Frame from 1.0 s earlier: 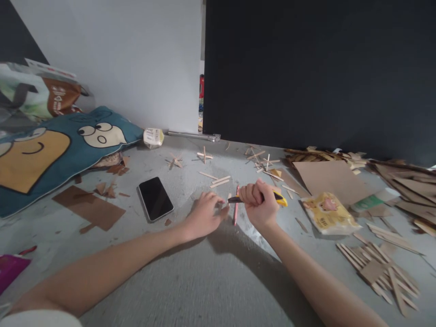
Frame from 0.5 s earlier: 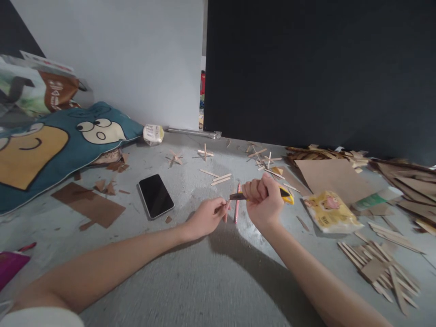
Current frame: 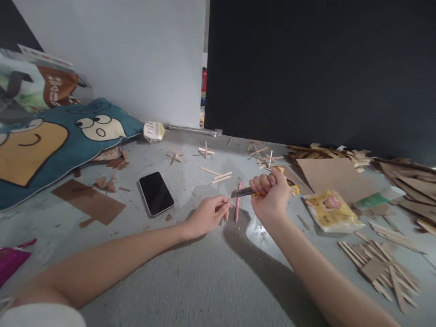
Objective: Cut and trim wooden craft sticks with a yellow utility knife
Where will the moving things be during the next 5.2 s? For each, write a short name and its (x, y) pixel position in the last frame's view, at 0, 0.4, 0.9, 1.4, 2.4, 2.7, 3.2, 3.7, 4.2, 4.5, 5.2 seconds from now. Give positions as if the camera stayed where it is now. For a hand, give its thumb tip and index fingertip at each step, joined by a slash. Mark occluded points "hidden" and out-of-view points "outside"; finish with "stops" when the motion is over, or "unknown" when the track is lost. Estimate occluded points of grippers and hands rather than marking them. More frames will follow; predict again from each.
yellow utility knife: (266, 189) (265, 189) (264, 189) (249, 206) (246, 208) (244, 206) (248, 203) (252, 202) (258, 196) (271, 200) (256, 205)
wooden craft stick: (228, 209) (228, 209) (228, 209) (225, 188) (229, 189) (229, 192) (231, 191) (231, 197) (223, 182) (220, 181) (225, 184)
left hand: (230, 204)/(228, 214) (231, 204)/(228, 213) (231, 204)/(229, 213) (226, 197)/(226, 196) (227, 200)/(229, 199) (225, 201)/(228, 201) (228, 200)/(230, 200) (230, 192)/(228, 207) (225, 185)/(226, 190) (222, 186)/(223, 185) (225, 189)/(225, 192)
right hand: (269, 167)/(276, 190) (269, 168)/(276, 187) (270, 166)/(277, 187) (232, 195)/(230, 195) (233, 197)/(228, 196) (233, 195)/(229, 197) (233, 193)/(233, 184) (237, 190)/(233, 189) (244, 184)/(239, 186) (256, 183)/(242, 184) (238, 192)/(230, 190)

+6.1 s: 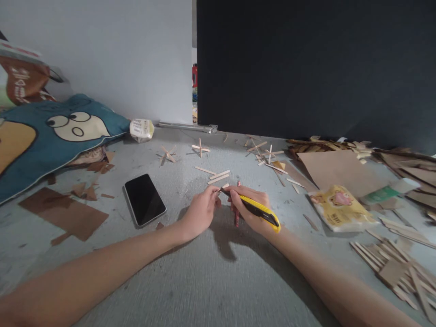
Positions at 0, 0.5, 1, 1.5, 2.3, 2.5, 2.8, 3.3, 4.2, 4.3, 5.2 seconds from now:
yellow utility knife: (255, 208) (262, 190) (258, 214) (252, 219) (244, 222) (245, 223) (245, 222) (244, 222) (236, 225) stops
wooden craft stick: (223, 188) (221, 188) (221, 185) (221, 183) (219, 184) (218, 184) (218, 184) (219, 182) stops
left hand: (218, 192)/(223, 195) (220, 191)/(225, 191) (220, 189)/(225, 189) (217, 188)/(218, 194) (215, 188)/(214, 198) (215, 188)/(213, 198) (215, 189)/(214, 199) (215, 196)/(213, 198) (217, 189)/(219, 191) (219, 189)/(221, 186) (218, 189)/(221, 176)
right hand: (233, 192)/(224, 196) (242, 182)/(230, 188) (236, 196)/(227, 194) (233, 202)/(223, 192) (229, 209)/(216, 196) (229, 210)/(216, 197) (229, 208)/(216, 196) stops

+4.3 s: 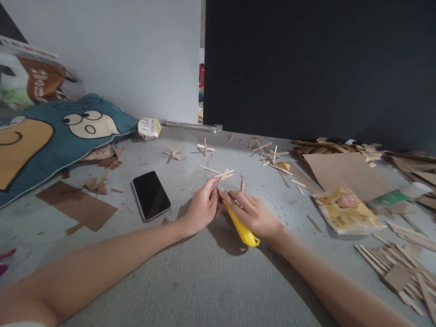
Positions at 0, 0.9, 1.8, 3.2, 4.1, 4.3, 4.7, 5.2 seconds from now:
left hand: (222, 187)/(225, 184) (222, 186)/(225, 175) (222, 188)/(225, 176) (221, 190)/(222, 185) (219, 194)/(225, 182) (218, 194)/(224, 183) (217, 195)/(225, 184) (221, 200)/(226, 188)
right hand: (233, 207)/(217, 194) (232, 206)/(217, 191) (238, 202)/(221, 188) (234, 200)/(216, 197) (222, 196)/(223, 209) stops

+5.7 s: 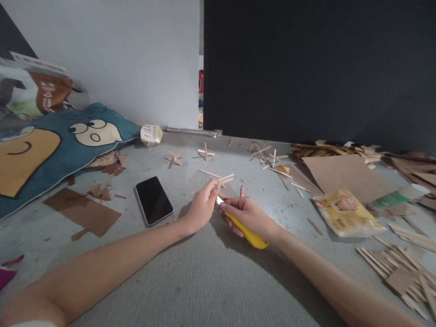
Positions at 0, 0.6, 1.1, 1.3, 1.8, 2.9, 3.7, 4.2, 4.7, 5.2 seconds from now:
yellow utility knife: (242, 226) (239, 229) (239, 226) (239, 226) (239, 226) (238, 211) (237, 210) (237, 211) (247, 201) (254, 211)
wooden craft stick: (219, 186) (217, 187) (220, 187) (220, 188) (220, 190) (220, 199) (223, 208) (224, 208) (228, 192) (224, 181)
left hand: (221, 184)/(221, 194) (219, 184)/(219, 194) (221, 184)/(221, 193) (221, 184)/(220, 195) (221, 184)/(219, 196) (224, 185)/(221, 197) (231, 191)/(224, 205) (229, 191)/(223, 204) (227, 200)/(235, 195) (227, 191)/(227, 188)
right hand: (218, 205)/(223, 217) (217, 204)/(223, 217) (220, 202)/(227, 218) (220, 203)/(228, 218) (220, 205)/(231, 221) (227, 206)/(232, 217) (227, 204)/(228, 204) (230, 208)/(224, 205) (235, 193)/(233, 194) (230, 191)/(235, 195)

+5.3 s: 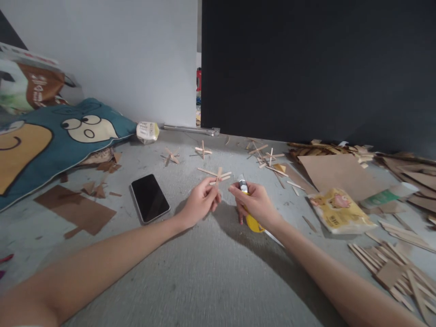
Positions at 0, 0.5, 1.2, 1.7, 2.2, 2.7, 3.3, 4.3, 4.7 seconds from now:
yellow utility knife: (250, 209) (249, 207) (247, 205) (241, 204) (236, 206) (238, 215) (242, 220) (242, 220) (239, 222)
wooden craft stick: (219, 176) (218, 176) (220, 176) (226, 183) (214, 176) (216, 178) stops
left hand: (223, 186)/(222, 183) (223, 185)/(218, 187) (223, 185)/(217, 187) (222, 189)/(220, 195) (221, 186)/(211, 199) (222, 188)/(212, 202) stops
right hand: (227, 189)/(232, 193) (243, 181)/(225, 185) (234, 197)/(226, 188) (234, 197)/(226, 190) (229, 188)/(226, 198) (225, 195)/(228, 210) (225, 197)/(232, 213) (225, 197)/(231, 214) (223, 197)/(226, 213)

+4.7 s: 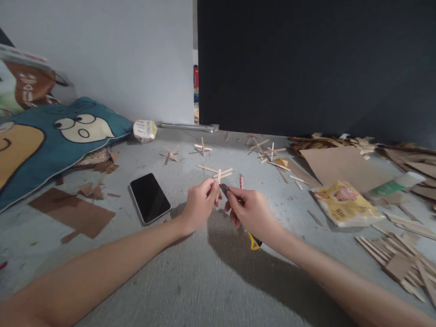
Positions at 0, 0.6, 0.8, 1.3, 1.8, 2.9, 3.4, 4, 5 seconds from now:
yellow utility knife: (243, 219) (241, 220) (241, 221) (242, 220) (240, 220) (243, 224) (245, 228) (244, 228) (249, 220)
right hand: (225, 194)/(229, 210) (223, 193)/(226, 210) (223, 192)/(228, 210) (224, 192)/(226, 206) (224, 192)/(227, 208) (222, 191)/(222, 189) (222, 194)/(222, 189) (222, 192)/(225, 190) (224, 190)/(234, 203)

